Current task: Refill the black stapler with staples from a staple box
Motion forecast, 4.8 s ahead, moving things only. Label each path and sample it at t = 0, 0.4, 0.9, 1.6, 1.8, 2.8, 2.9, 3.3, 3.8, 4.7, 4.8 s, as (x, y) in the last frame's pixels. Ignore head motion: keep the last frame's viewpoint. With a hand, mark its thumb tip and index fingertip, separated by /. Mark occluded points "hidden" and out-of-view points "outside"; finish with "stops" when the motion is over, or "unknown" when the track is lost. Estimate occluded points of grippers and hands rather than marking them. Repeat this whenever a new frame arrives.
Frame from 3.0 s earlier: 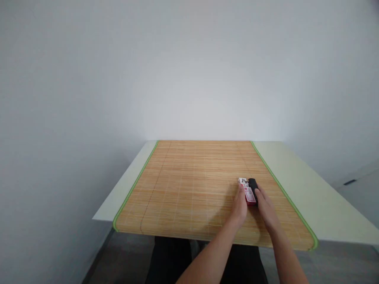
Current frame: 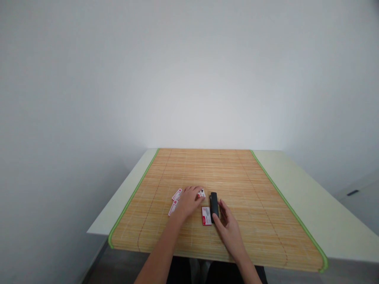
black stapler: (214, 206) (214, 206) (211, 199) (210, 199) (209, 198) (214, 198) stops
small white box with black picture: (202, 193) (193, 187) stops
left hand: (203, 197)/(205, 187) (196, 197)/(197, 187) (196, 207)/(200, 199) (200, 213)/(203, 201) (202, 212)/(203, 201) (202, 214)/(203, 201) (202, 214)/(202, 201) (202, 216)/(201, 201) (210, 228)/(206, 210) (203, 224)/(205, 214) (204, 226)/(204, 214)
right hand: (216, 215)/(221, 201) (214, 214)/(218, 201) (216, 204)/(211, 195) (214, 203)/(210, 194) (212, 203)/(208, 194) (229, 196)/(226, 191) (232, 199)/(230, 195) (234, 198)/(234, 190) (209, 205)/(205, 200) (216, 223)/(214, 215) (216, 224)/(213, 212)

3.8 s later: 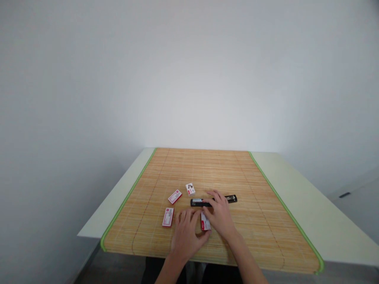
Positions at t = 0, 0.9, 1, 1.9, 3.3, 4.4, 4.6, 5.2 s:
red and white sliding staple box: (205, 222) (204, 219) (204, 220) (209, 222) (206, 223) (196, 225) (196, 225) (209, 224)
left hand: (208, 231)/(204, 212) (201, 227)/(202, 216) (201, 228)/(202, 216) (194, 228)/(195, 218) (196, 224)/(199, 205) (197, 233)/(197, 221) (196, 233)/(197, 221) (191, 231)/(195, 221)
right hand: (207, 207)/(203, 202) (214, 225)/(212, 217) (214, 226)/(211, 214) (222, 229)/(219, 219) (199, 200)/(199, 200) (198, 227)/(198, 229) (197, 228)/(198, 230) (220, 230)/(216, 219)

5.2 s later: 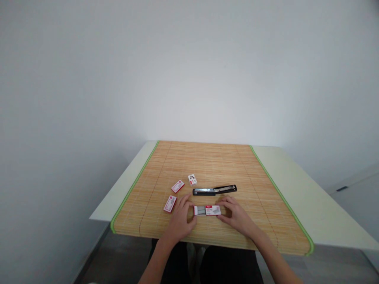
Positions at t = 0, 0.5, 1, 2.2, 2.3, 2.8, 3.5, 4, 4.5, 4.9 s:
black stapler: (214, 191) (214, 191) (214, 191) (205, 190) (210, 193) (214, 193) (215, 193) (214, 193) (213, 193) (193, 193)
red and white sliding staple box: (209, 211) (206, 210) (206, 210) (206, 210) (206, 210) (206, 210) (206, 210) (201, 208) (171, 193) (171, 194)
red-edged white staple box: (178, 186) (178, 186) (178, 186) (178, 186) (178, 186) (178, 186) (178, 186) (178, 186) (178, 186) (170, 183)
small white box with black picture: (192, 180) (192, 180) (192, 180) (192, 180) (192, 180) (192, 178) (169, 177) (167, 179) stops
left hand: (193, 216)/(196, 208) (201, 216)/(202, 207) (201, 211)/(201, 197) (201, 208)/(202, 196) (194, 202)/(197, 195) (196, 192)/(197, 179) (172, 184)/(174, 180) (205, 211)/(206, 202) (174, 191)/(171, 185) (167, 187)/(167, 179)
right hand: (220, 216)/(216, 207) (212, 215)/(209, 208) (234, 200)/(236, 196) (206, 194)/(202, 186) (211, 194)/(208, 186) (216, 196)/(214, 188) (217, 196)/(215, 188) (217, 196)/(215, 187) (218, 199)/(215, 186) (195, 206)/(196, 186)

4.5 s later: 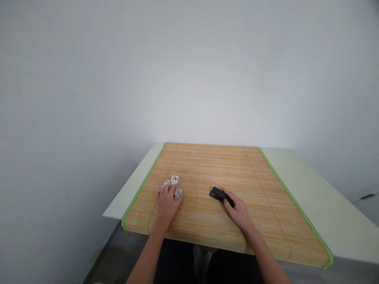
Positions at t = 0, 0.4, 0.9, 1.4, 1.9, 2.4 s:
black stapler: (221, 196) (201, 196) (182, 192) stops
left hand: (181, 193)/(178, 186) (175, 188)/(174, 180) (173, 188)/(176, 180) (175, 190)/(177, 181) (175, 189)/(178, 181) (172, 187)/(176, 182)
right hand: (226, 202)/(223, 189) (203, 209)/(204, 188) (182, 206)/(185, 189) (182, 205)/(184, 189) (183, 205)/(185, 189) (184, 206)/(188, 190)

